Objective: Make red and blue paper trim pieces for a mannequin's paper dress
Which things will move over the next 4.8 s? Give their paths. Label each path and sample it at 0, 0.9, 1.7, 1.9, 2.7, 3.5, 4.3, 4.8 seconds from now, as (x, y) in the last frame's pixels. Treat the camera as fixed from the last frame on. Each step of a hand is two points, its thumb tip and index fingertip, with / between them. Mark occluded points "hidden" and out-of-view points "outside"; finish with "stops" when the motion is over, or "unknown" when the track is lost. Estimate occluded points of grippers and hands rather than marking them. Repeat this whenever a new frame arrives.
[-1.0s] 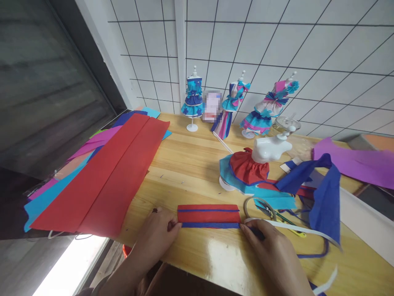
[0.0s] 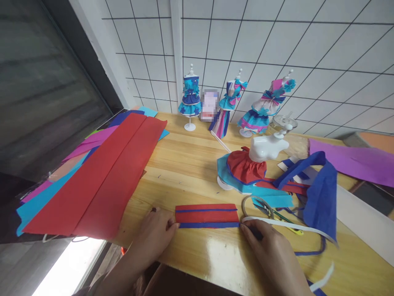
long narrow blue paper strip: (237, 225) (236, 225) (274, 255) stops
left hand: (175, 224)/(171, 232) (175, 223)/(170, 232) (178, 228)/(182, 226) (198, 249)/(202, 244) (195, 246)/(199, 239) (182, 243)/(193, 236) (187, 209)/(187, 209) (192, 224)/(190, 215)
right hand: (246, 226)/(242, 228) (245, 224)/(240, 226) (242, 246)/(241, 228) (214, 255)/(205, 238) (224, 248)/(225, 233) (228, 249)/(228, 234) (227, 252)/(224, 240) (228, 252)/(224, 240)

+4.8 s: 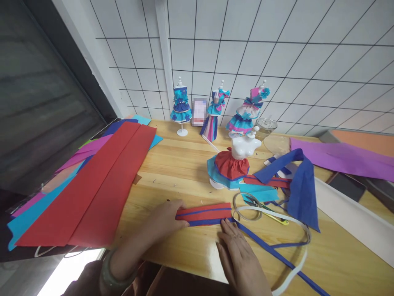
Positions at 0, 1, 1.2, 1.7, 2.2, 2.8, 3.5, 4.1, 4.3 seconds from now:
red paper band with blue stripes: (204, 214) (205, 216) (204, 219) (205, 226) (208, 224) (212, 217) (211, 224) (211, 228) (211, 229)
long narrow blue paper strip: (263, 245) (263, 245) (263, 245) (263, 245) (248, 225) (250, 226) (257, 221) (264, 216) (263, 215)
small dark metal scissors: (255, 201) (255, 201) (255, 201) (255, 201) (255, 201) (255, 201) (259, 205) stops
left hand: (186, 223)/(185, 216) (185, 226)/(183, 229) (185, 236)/(180, 236) (192, 251)/(184, 246) (203, 247)/(197, 246) (212, 233)/(204, 232) unknown
right hand: (221, 246)/(217, 236) (224, 248)/(218, 238) (226, 252)/(221, 242) (248, 243)/(248, 231) (253, 237)/(250, 230) (252, 230)/(248, 219) (248, 207)/(241, 201) (271, 213)/(266, 210) (268, 215)/(263, 210)

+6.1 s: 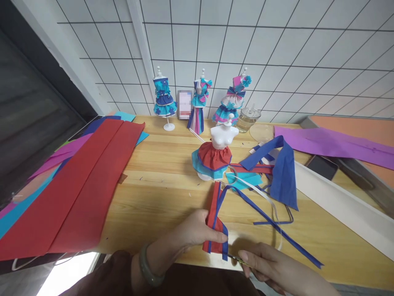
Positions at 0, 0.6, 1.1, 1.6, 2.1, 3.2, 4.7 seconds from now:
red paper band with blue stripes: (216, 220) (215, 221) (215, 221) (214, 222) (207, 232) (194, 238) hidden
small dark metal scissors: (239, 261) (237, 261) (234, 261) (242, 273) (249, 218) (226, 211) (227, 203)
left hand: (230, 242)/(226, 233) (229, 244)/(226, 234) (230, 244)/(226, 235) (228, 246)/(224, 235) (214, 268)/(218, 247) (196, 285)/(207, 256) unknown
right hand: (240, 251)/(244, 275) (237, 251)/(245, 276) (238, 252)/(247, 279) (251, 266)/(256, 293) (234, 222)/(245, 233) (223, 203)/(231, 223) (226, 202)/(233, 219)

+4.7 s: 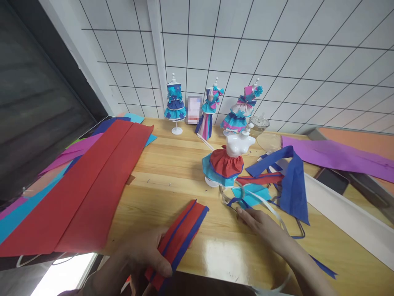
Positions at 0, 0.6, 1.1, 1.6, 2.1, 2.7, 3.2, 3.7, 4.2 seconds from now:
red paper band with blue stripes: hidden (205, 202) (209, 193) (185, 207) (176, 181) (178, 177) (179, 180) stops
small dark metal scissors: (236, 211) (237, 222) (258, 244) (237, 234) (215, 224) (205, 214) (203, 215) stops
right hand: (235, 211)/(242, 228) (234, 219)/(240, 235) (263, 247)/(263, 258) unknown

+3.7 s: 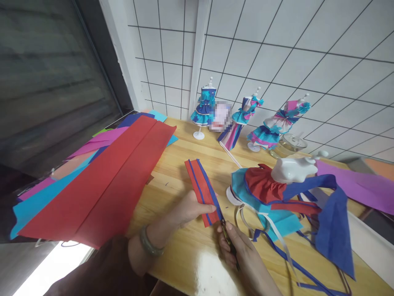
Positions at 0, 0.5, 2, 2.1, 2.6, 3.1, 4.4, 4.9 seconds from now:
red paper band with blue stripes: (203, 192) (202, 192) (202, 193) (202, 193) (202, 192) (205, 196) (209, 199) (208, 198)
right hand: (225, 221)/(217, 233) (225, 221)/(217, 233) (225, 221)/(221, 235) (226, 221)/(220, 234) (228, 222)/(218, 236) (227, 220)/(221, 237) (226, 219)/(225, 242) (226, 218)/(224, 241)

